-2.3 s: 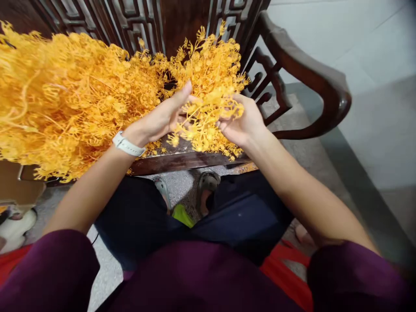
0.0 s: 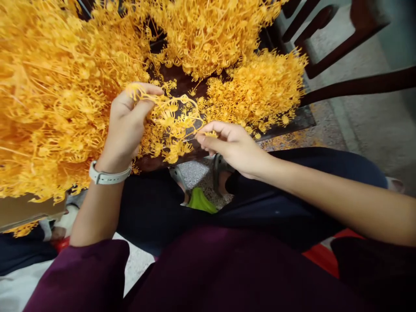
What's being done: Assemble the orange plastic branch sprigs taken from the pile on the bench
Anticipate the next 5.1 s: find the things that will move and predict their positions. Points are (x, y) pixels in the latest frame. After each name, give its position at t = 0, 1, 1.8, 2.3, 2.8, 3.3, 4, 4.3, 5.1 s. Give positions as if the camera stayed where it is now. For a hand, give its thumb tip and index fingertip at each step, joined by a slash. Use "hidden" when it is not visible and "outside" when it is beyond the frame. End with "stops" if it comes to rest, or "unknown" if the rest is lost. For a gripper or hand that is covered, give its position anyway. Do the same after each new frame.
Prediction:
orange plastic branch sprig: (172, 121) (187, 176) (204, 168) (195, 159) (199, 163) (197, 168) (199, 155) (201, 157) (195, 155)
left hand: (160, 99)/(169, 96) (215, 144)/(190, 147) (206, 132)/(199, 129) (202, 128)/(205, 134) (198, 130)/(201, 134) (195, 138)/(198, 144) (197, 132)/(202, 129) (199, 132)/(204, 127) (199, 129)/(195, 131)
right hand: (190, 138)/(198, 141) (191, 132)/(203, 131) (199, 126)/(211, 122) (207, 113)/(213, 121) (204, 126)/(211, 132) (205, 126)/(212, 131) (201, 131)/(215, 137) (209, 131)/(217, 144) (300, 42)/(310, 35)

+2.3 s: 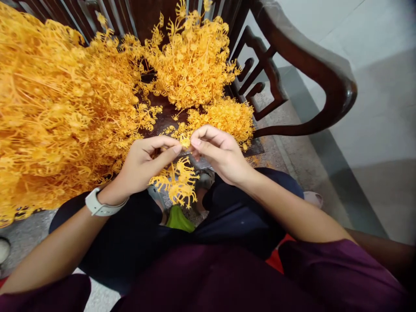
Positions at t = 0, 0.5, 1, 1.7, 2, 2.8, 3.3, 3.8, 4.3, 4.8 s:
orange plastic branch sprig: (177, 175) (181, 178) (179, 183) (181, 172) (182, 174) (176, 171) (175, 174) (184, 154) stops
left hand: (184, 150)/(187, 154) (181, 151)/(183, 154) (178, 157)/(180, 162) (180, 152)/(183, 150) (181, 152)/(185, 149) (182, 150)/(177, 151) (183, 146)/(179, 148) (175, 137)/(181, 132) (183, 144)/(177, 138) (187, 143)/(176, 140)
right hand: (189, 140)/(193, 145) (186, 149)/(191, 153) (187, 149)/(192, 153) (183, 152)/(194, 157) (189, 152)/(196, 163) (248, 99)/(253, 97) (252, 100)/(252, 100) (222, 116)/(218, 131) (200, 150)/(198, 148) (202, 148)/(193, 143)

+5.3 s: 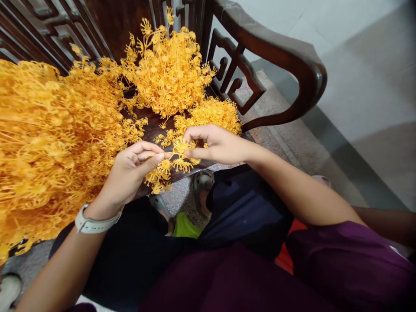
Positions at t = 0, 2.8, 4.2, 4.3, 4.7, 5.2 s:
orange plastic branch sprig: (169, 163) (159, 165) (170, 173) (169, 174) (168, 163) (166, 158)
left hand: (167, 156)/(162, 154) (156, 160)/(152, 175) (170, 166)/(160, 182) (170, 167)/(161, 183) (169, 161)/(169, 173) (168, 151)/(164, 166)
right hand: (185, 155)/(188, 152) (229, 92)/(237, 96) (180, 159)/(184, 154) (178, 156)/(188, 154) (175, 124)/(193, 132) (168, 103)/(188, 116)

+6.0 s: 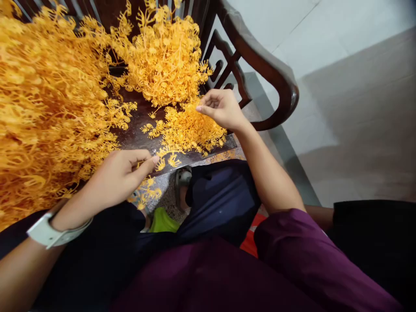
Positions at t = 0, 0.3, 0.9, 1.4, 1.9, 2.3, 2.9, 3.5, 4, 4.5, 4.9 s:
orange plastic branch sprig: (155, 173) (163, 168) (160, 167) (157, 187) (153, 185) (147, 172) (150, 176) (150, 172) (149, 190) (161, 196) (157, 181)
left hand: (161, 164)/(140, 180) (163, 161)/(146, 177) (162, 160)/(145, 175) (167, 168)/(152, 184) (160, 160)/(153, 177) (150, 140)/(153, 146) (153, 143)/(145, 153) (165, 155)/(155, 168) (164, 152)/(152, 159) (175, 171)/(163, 184) (166, 156)/(157, 168)
right hand: (193, 107)/(203, 107) (183, 121)/(190, 117) (189, 125)/(184, 120) (168, 159)/(175, 158) (208, 93)/(219, 96) (188, 123)/(189, 118) (163, 147)/(171, 153) (176, 131)/(181, 136) (172, 119)/(173, 125) (199, 103)/(207, 107) (193, 121)/(190, 122)

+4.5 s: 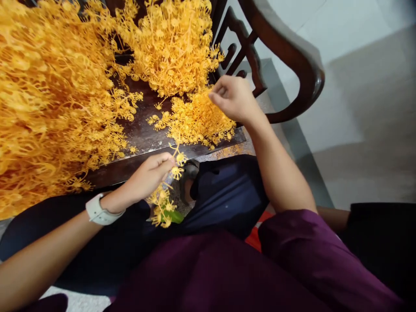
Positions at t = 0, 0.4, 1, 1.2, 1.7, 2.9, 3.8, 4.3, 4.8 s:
orange plastic branch sprig: (166, 186) (163, 172) (160, 172) (160, 173) (160, 170) (163, 161) (163, 153) (156, 131) (111, 130)
left hand: (180, 162)/(168, 175) (171, 146)/(162, 158) (172, 142)/(161, 157) (171, 142)/(161, 155) (165, 136)/(163, 145) (159, 134)/(162, 136) (167, 133)/(156, 133) (148, 130)/(152, 139) (81, 73)/(85, 88)
right hand: (208, 90)/(217, 94) (201, 110)/(198, 112) (195, 111)/(196, 111) (189, 112)/(195, 113) (164, 145)/(174, 144) (190, 109)/(202, 115) (157, 139)/(171, 147) (162, 128)/(166, 131) (190, 121)/(195, 122)

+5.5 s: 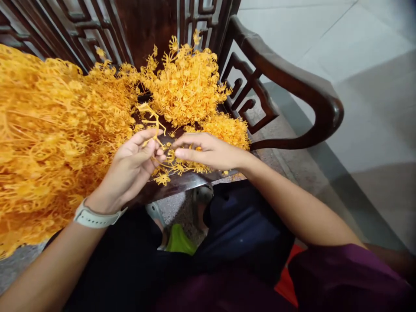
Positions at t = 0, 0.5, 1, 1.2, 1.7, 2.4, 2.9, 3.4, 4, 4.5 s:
orange plastic branch sprig: (161, 152) (179, 166) (179, 171) (179, 181) (163, 194) (164, 173) (169, 176) (175, 170) (184, 177) (181, 159)
left hand: (162, 142)/(160, 133) (181, 166)/(172, 158) (184, 169)/(179, 175) (192, 179)/(184, 186) (181, 188)/(164, 203) (180, 160)/(175, 167) (188, 173)/(184, 174) (173, 165)/(177, 165) (185, 169)/(180, 176) (175, 152)/(175, 158)
right hand: (174, 156)/(176, 159) (172, 152)/(179, 151) (182, 150)/(189, 153) (172, 169)/(181, 168) (181, 176)/(181, 182) (208, 138)/(208, 136) (178, 177)/(183, 171) (196, 157)/(201, 155) (205, 173)/(209, 166) (192, 156)/(201, 151)

